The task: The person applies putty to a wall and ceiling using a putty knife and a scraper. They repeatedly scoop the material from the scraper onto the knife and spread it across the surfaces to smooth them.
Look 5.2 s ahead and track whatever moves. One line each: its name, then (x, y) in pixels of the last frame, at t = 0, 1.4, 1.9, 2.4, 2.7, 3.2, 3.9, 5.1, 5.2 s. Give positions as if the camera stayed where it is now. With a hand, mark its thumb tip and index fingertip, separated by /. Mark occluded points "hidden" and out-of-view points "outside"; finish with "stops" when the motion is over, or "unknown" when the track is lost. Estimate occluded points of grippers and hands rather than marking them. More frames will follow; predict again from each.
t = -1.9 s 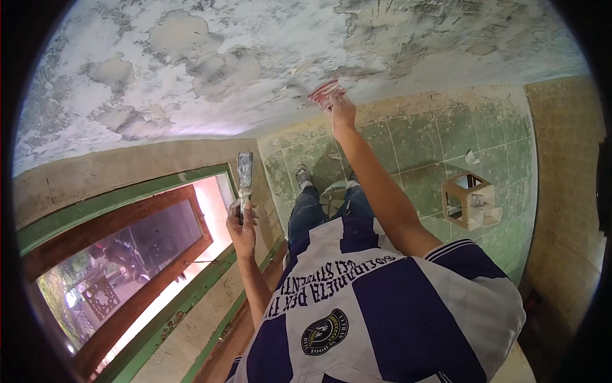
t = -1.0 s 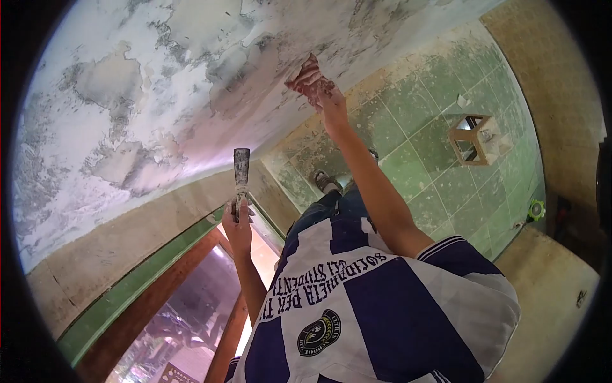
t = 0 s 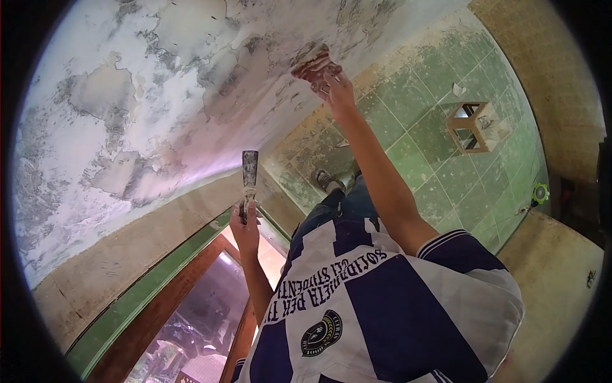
narrow metal putty knife: (250, 187) (252, 188) (254, 186) (273, 165) (300, 143) (334, 115) (318, 64) (407, 64) (413, 62)
wide red plastic scraper: (316, 67) (300, 59) (307, 58) (331, 92) (343, 91) (373, 81) (389, 45) (383, 16) (385, 13)
left hand: (251, 203)/(252, 202) (256, 203)/(257, 203) (257, 202)/(258, 203) (270, 184)/(271, 180) (293, 164)/(296, 160) (337, 130)/(343, 132) (330, 56)/(332, 60) (430, 79)/(423, 79) (435, 79)/(429, 79)
right hand: (327, 73)/(326, 68) (295, 60)/(293, 62) (307, 55)/(303, 57) (350, 93)/(344, 88) (363, 92)/(352, 87) (387, 82)/(380, 79) (402, 44)/(395, 41) (397, 8)/(386, 7) (397, 5)/(385, 5)

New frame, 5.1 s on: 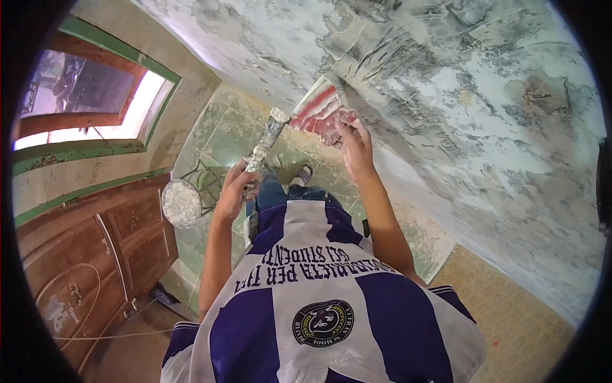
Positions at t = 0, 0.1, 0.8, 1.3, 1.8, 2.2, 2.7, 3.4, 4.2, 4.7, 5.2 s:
narrow metal putty knife: (263, 146) (263, 150) (258, 132) (252, 135) (237, 110) (205, 90) (184, 72) (178, 87) (197, 73) (221, 88) (212, 83)
wide red plastic scraper: (322, 113) (321, 110) (303, 130) (301, 108) (293, 110) (232, 95) (267, 94) (255, 60) (253, 57) (258, 62) (281, 80)
left hand: (254, 174)/(256, 168) (251, 176)/(252, 171) (247, 162)/(250, 152) (233, 162)/(238, 151) (227, 133)/(233, 127) (194, 101)/(199, 85) (175, 79)/(180, 70) (172, 93)/(177, 87) (197, 78)/(205, 75) (205, 84)/(213, 81) (204, 84)/(211, 83)
right hand: (342, 125)/(340, 115) (339, 121)/(336, 110) (320, 138)/(318, 132) (317, 118)/(314, 108) (305, 116)/(304, 109) (249, 100)/(249, 94) (270, 98)/(269, 97) (247, 62)/(249, 63) (235, 54)/(241, 56) (242, 54)/(245, 58) (276, 76)/(281, 80)

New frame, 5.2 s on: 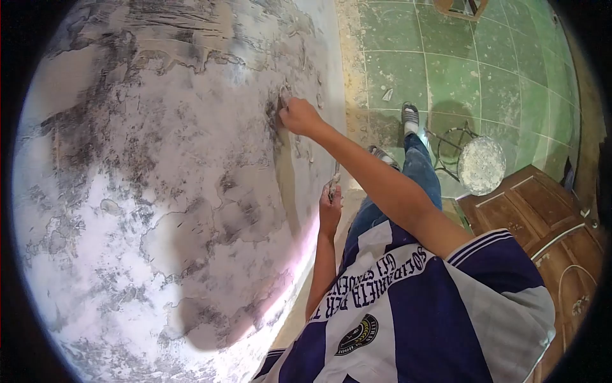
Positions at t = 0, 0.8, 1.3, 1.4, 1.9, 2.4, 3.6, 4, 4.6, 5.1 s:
narrow metal putty knife: (335, 178) (334, 165) (324, 194) (323, 178) (315, 183) (304, 176) (298, 181) (312, 175) (323, 186) (325, 183)
wide red plastic scraper: (284, 103) (271, 139) (274, 145) (298, 143) (344, 121) (337, 167) (330, 166) (335, 136) (281, 134) (275, 143)
left hand: (339, 186)/(337, 181) (335, 188)/(332, 181) (329, 190)/(330, 186) (323, 190)/(327, 186) (306, 201)/(317, 197) (293, 193)/(309, 191) (303, 188)/(295, 175) (308, 187)/(301, 178) (321, 197)/(315, 189) (321, 194)/(315, 186)
right hand: (283, 110)/(286, 105) (281, 155)/(285, 148) (281, 154)/(280, 146) (310, 143)/(303, 132) (367, 122)/(361, 102) (360, 164)/(351, 145) (361, 162)/(350, 143) (355, 135)/(346, 123) (285, 131)/(280, 135) (271, 147)/(276, 146)

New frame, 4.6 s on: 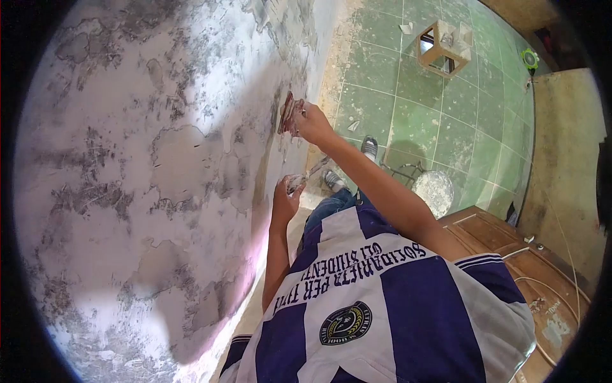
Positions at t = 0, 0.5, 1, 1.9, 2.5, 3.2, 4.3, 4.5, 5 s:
narrow metal putty knife: (306, 175) (308, 173) (303, 175) (308, 179) (300, 163) (309, 159) (296, 163) (300, 167) (298, 180)
wide red plastic scraper: (291, 114) (289, 117) (273, 123) (286, 102) (351, 101) (353, 116) (352, 137) (342, 123) (291, 124)
left hand: (302, 185)/(297, 178) (302, 183)/(297, 175) (300, 184)/(294, 178) (305, 187)/(300, 181) (295, 177)/(301, 173) (296, 171)/(304, 180) (298, 171)/(290, 161) (297, 179)/(289, 172) (301, 186)/(295, 181)
right hand: (296, 112)/(288, 116) (286, 119)/(287, 121) (279, 124)/(278, 130) (286, 97)/(286, 105) (374, 105)/(366, 97) (377, 122)/(369, 115) (385, 137)/(370, 125) (364, 121)/(353, 112) (297, 122)/(292, 125)

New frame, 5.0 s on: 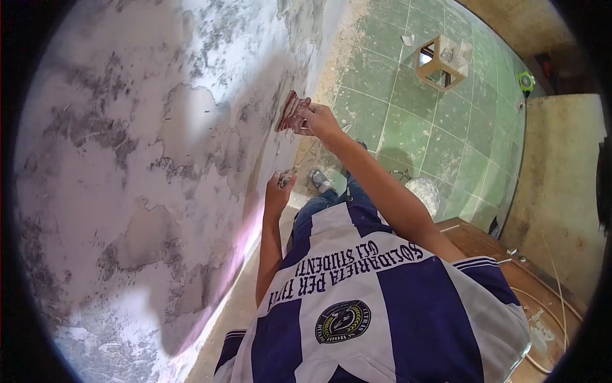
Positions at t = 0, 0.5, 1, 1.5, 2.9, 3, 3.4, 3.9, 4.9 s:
narrow metal putty knife: (293, 170) (285, 175) (289, 171) (287, 170) (292, 163) (295, 171) (293, 184) stops
wide red plastic scraper: (294, 113) (281, 114) (272, 107) (301, 105) (338, 133) (339, 135) (313, 142) (291, 137) (291, 135)
left hand: (295, 177)/(289, 172) (292, 178)/(284, 174) (293, 176)/(286, 172) (288, 177)/(283, 173) (294, 167)/(294, 165) (296, 176)/(293, 171) (296, 193)/(291, 189) stops
right hand: (299, 111)/(294, 115) (285, 111)/(280, 116) (268, 105)/(268, 112) (304, 100)/(301, 107) (349, 132)/(348, 127) (347, 134)/(344, 130) (314, 142)/(311, 145) (291, 134)/(289, 143) (290, 137)/(288, 137)

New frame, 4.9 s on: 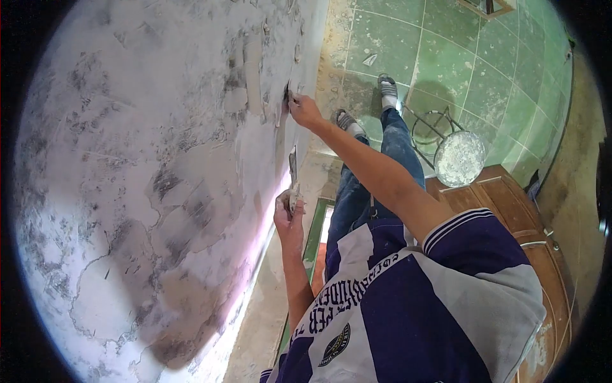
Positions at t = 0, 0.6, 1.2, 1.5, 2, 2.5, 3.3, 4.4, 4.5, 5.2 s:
narrow metal putty knife: (293, 184) (294, 181) (296, 181) (296, 183) (289, 188) (285, 191) (283, 191) (284, 192) (283, 192) (283, 197)
wide red plastic scraper: (291, 99) (304, 100) (307, 104) (291, 111) (280, 135) (285, 116) (290, 121) (293, 117) (283, 112) (279, 130)
left hand: (301, 198)/(293, 189) (303, 196)/(295, 188) (304, 195)/(297, 187) (303, 198)/(295, 189) (297, 201)/(289, 192) (293, 205)/(286, 195) (291, 206)/(284, 197) (291, 207)/(284, 196) (291, 208)/(284, 197) (290, 212)/(283, 203)
right hand: (289, 103)/(288, 101) (303, 104)/(301, 107) (307, 109)/(305, 107) (293, 118)/(292, 115) (280, 140)/(279, 138) (292, 120)/(288, 123) (293, 125)/(292, 128) (295, 131)/(292, 121) (286, 125)/(284, 117) (281, 138)/(281, 134)

